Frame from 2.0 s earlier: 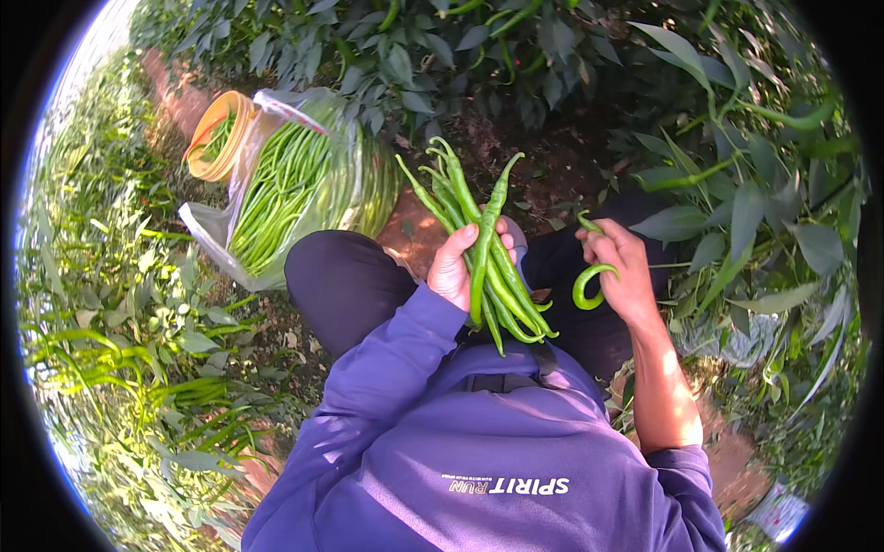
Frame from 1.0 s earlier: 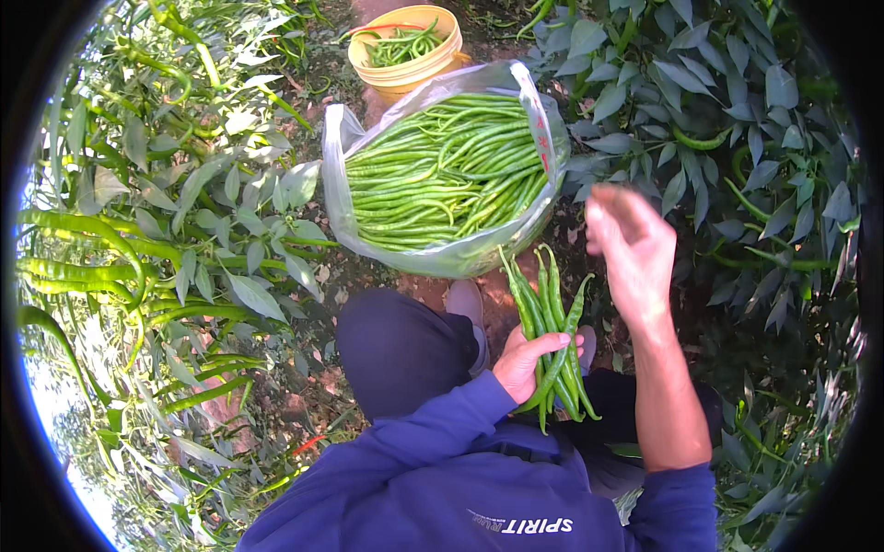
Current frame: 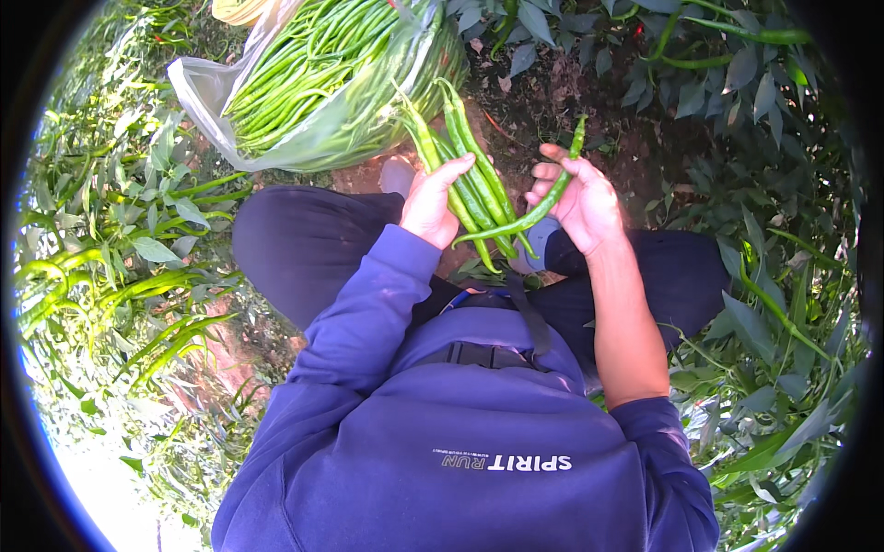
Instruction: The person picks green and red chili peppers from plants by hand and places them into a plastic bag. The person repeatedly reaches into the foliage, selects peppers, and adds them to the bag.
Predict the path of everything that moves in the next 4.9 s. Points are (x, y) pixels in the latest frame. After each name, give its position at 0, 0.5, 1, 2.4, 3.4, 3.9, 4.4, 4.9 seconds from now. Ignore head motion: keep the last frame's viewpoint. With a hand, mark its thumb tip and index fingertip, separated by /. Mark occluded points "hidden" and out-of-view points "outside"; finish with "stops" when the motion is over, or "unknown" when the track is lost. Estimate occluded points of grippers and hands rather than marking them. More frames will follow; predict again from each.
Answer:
bunch of green chili peppers: (470, 186) (486, 200) (506, 214) (521, 216) (521, 154) (445, 114) (160, 84) (308, 41)
clear plastic bag of peppers: (329, 76) (329, 76) (329, 76) (329, 76) (329, 76) (329, 76) (329, 76) (331, 57)
left hand: (470, 156)/(478, 153) (496, 180)/(501, 169) (496, 197)/(517, 188) (507, 192)/(525, 208) (542, 227)/(480, 131) (484, 199)/(456, 100) (207, 103)/(193, 67) (309, 91)/(287, 58)
right hand: (568, 160)/(545, 150) (509, 179)/(495, 168) (500, 183)/(499, 176) (515, 200)/(505, 184) (503, 129)/(512, 90) (403, 89)/(405, 58) outside outside

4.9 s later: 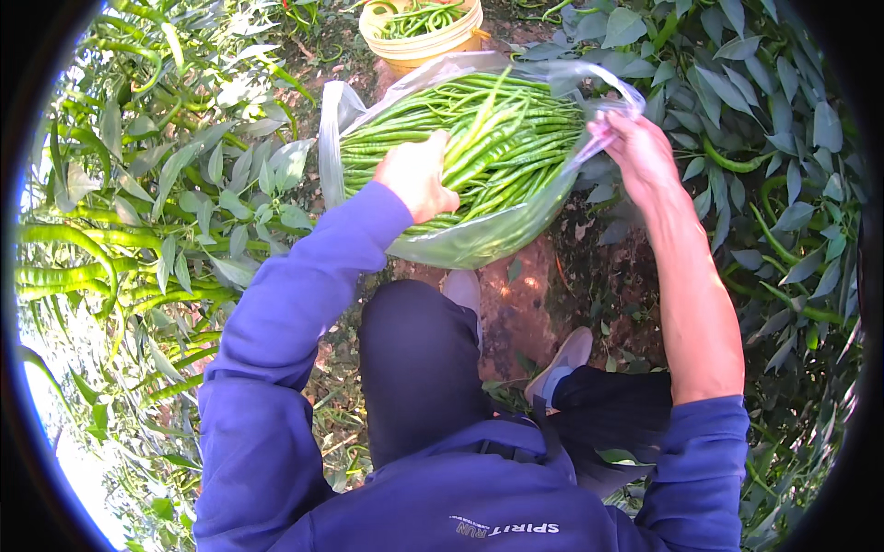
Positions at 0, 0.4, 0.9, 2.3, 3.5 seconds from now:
bunch of green chili peppers: (472, 149) (547, 148) (543, 181) (548, 183) (550, 176)
clear plastic bag of peppers: (467, 159) (476, 153) (479, 154) (485, 168) (491, 168)
left hand: (451, 198)/(442, 148) (525, 190)/(517, 152) (537, 187)/(516, 182) (519, 216)/(519, 198) (513, 221)/(514, 220)
right hand: (608, 116)/(599, 115) (647, 140)/(635, 136) (653, 150)/(643, 148) (645, 149)/(635, 146) (642, 146)/(633, 144)

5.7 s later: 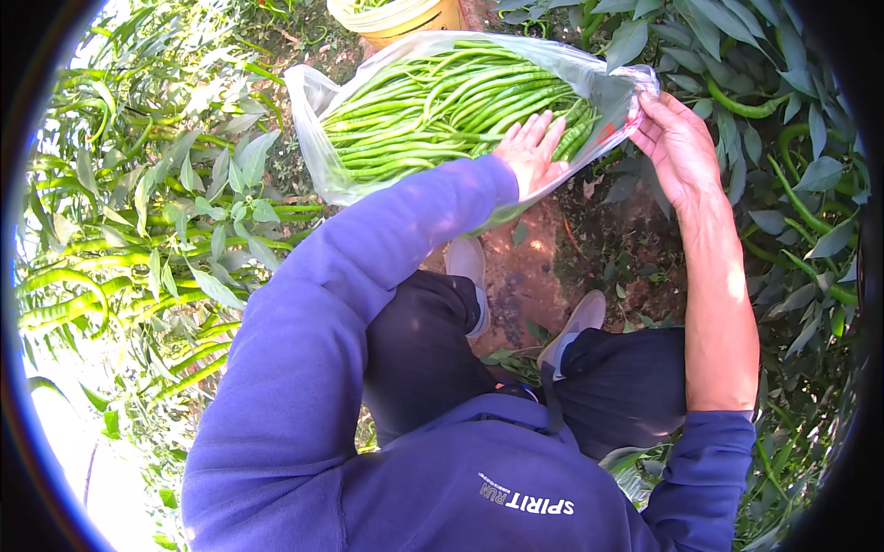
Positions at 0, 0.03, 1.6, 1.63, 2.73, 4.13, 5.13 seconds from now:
long green chili pepper: hidden hidden (852, 302) (852, 302) (805, 430) (680, 299) (664, 262)
long green chili pepper: hidden hidden hidden hidden hidden (757, 291) (697, 298)
left hand: (563, 168)/(563, 122) (566, 172)/(565, 125) (684, 324)/(682, 289) (686, 326)/(685, 290) (667, 338)/(676, 309) (687, 317)/(684, 321) (672, 299)/(660, 298)

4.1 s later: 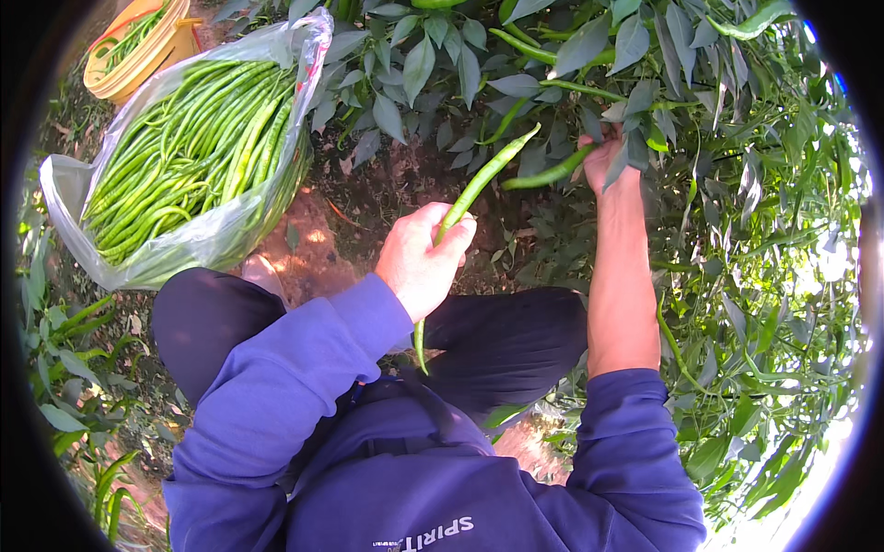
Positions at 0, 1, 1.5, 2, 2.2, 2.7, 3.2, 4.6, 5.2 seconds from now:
long green chili pepper: (459, 211) (426, 186) (435, 153) (422, 141) (414, 139) (430, 142) (430, 142) (360, 109) (331, 92)
long green chili pepper: (550, 172) (486, 207) (437, 134) (419, 112) (412, 102) (426, 101) (427, 98) (340, 69) (307, 59)
curved green chili pepper: hidden hidden hidden hidden (539, 16) (571, 79) (576, 88) (495, 87) (528, 49)
curved green chili pepper: outside outside outside outside outside outside outside outside (542, 62)
left hand: (470, 221)/(470, 227) (445, 213)/(435, 220) (456, 195)/(451, 197) (445, 174)/(442, 180) (438, 171)/(436, 180) (447, 175)/(444, 189) (447, 174)/(444, 183) (388, 135)/(382, 162) (364, 120)/(358, 145)
right hand: (623, 117)/(611, 117) (552, 132)/(538, 119) (617, 81)/(616, 69) (563, 16)/(559, 6) outside (628, 4)/(613, 3) (632, 21)/(611, 13) (516, 9)/(505, 10) outside

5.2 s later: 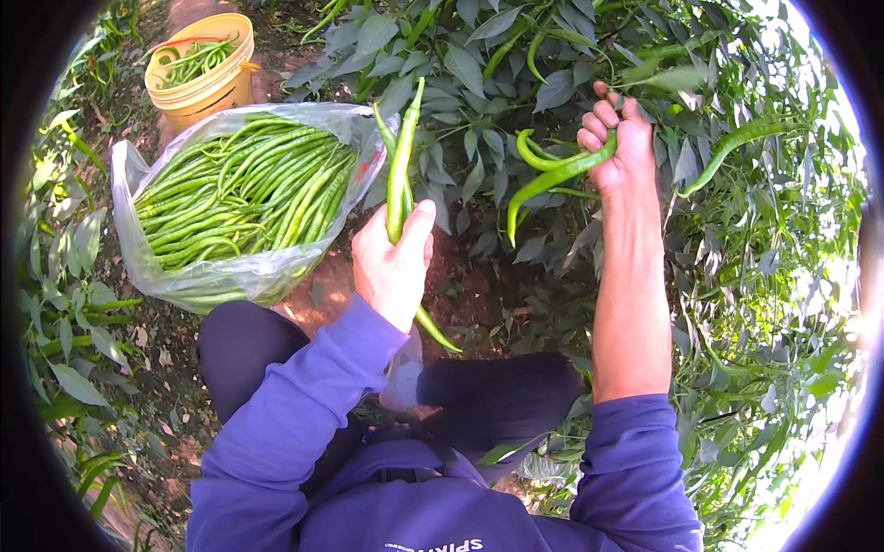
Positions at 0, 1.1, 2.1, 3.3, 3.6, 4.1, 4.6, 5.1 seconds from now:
long green chili pepper: (399, 179) (163, 6) (339, 161) (481, 211) (445, 196) (446, 194) (451, 218) (484, 209)
long green chili pepper: (391, 152) hidden (362, 161) (495, 212) (459, 196) (461, 192) (468, 204) (498, 211)
curved green chili pepper: (541, 160) (203, 20) hidden hidden hidden hidden hidden hidden
curved green chili pepper: (552, 177) (196, 18) hidden hidden hidden hidden hidden hidden
long green chili pepper: hidden hidden (626, 212) (521, 213) (487, 198) (489, 195) (492, 217) (505, 213)
long green chili pepper: hidden hidden hidden hidden hidden (679, 190) (661, 201) (593, 211)
left hand: (429, 209)/(420, 226) (196, 1)/(190, 25) (356, 167)/(366, 169) (514, 267)/(504, 241) (493, 247)/(486, 229) (494, 244)/(488, 226) (487, 218)/(505, 218) (507, 248)/(504, 237)
right hand: (613, 90)/(596, 85) (462, 269)/(450, 271) (695, 125)/(676, 115) (669, 162)/(657, 151) (691, 106)/(678, 102) (694, 93)/(675, 77) (703, 98)/(697, 94) (683, 126)/(668, 122)

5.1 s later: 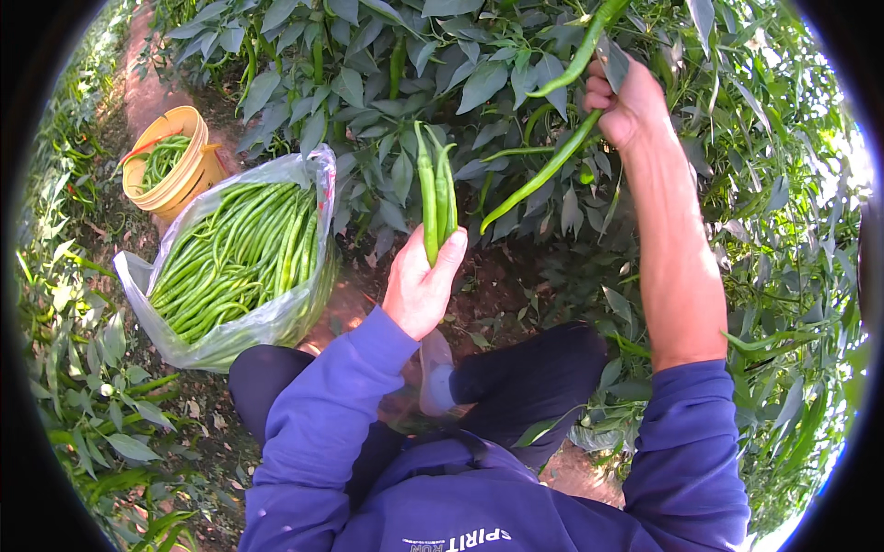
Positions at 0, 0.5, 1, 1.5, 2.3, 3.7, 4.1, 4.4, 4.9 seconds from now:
long green chili pepper: (428, 207) (403, 216) (383, 215) (384, 211) (377, 211) (346, 226) (353, 223) (381, 234) (374, 235)
long green chili pepper: (442, 204) (415, 216) (393, 212) (394, 207) (392, 207) (356, 219) (362, 216) (395, 233) (381, 230)
long green chili pepper: (450, 204) (426, 216) (404, 210) (406, 206) (403, 198) (369, 217) (375, 217) (406, 231) (391, 234)
long green chili pepper: (548, 170) (445, 203) (421, 194) (422, 190) (416, 175) (376, 202) (382, 206) (415, 214) (400, 225)
slender green chili pepper: hidden hidden hidden hidden (598, 174) (407, 199) (413, 200) (435, 223) (420, 215)
dark green chili pepper: hidden hidden hidden hidden hidden (523, 160) (506, 175) (450, 259) (435, 231)
left hand: (460, 238)/(460, 226) (454, 252)/(445, 242) (436, 239)/(428, 238) (439, 242)/(431, 229) (440, 237)/(431, 220) (411, 246)/(401, 240) (418, 250)/(408, 231) (442, 272)/(437, 248) (441, 266)/(437, 256)
right hand: (608, 46)/(590, 49) (573, 57)/(565, 53) (591, 14)/(576, 11) (606, 2)/(590, 1) (716, 178)/(658, 129) (539, 103)/(535, 108) (520, 139)/(516, 124) (461, 210)/(460, 191) (543, 108)/(532, 107)

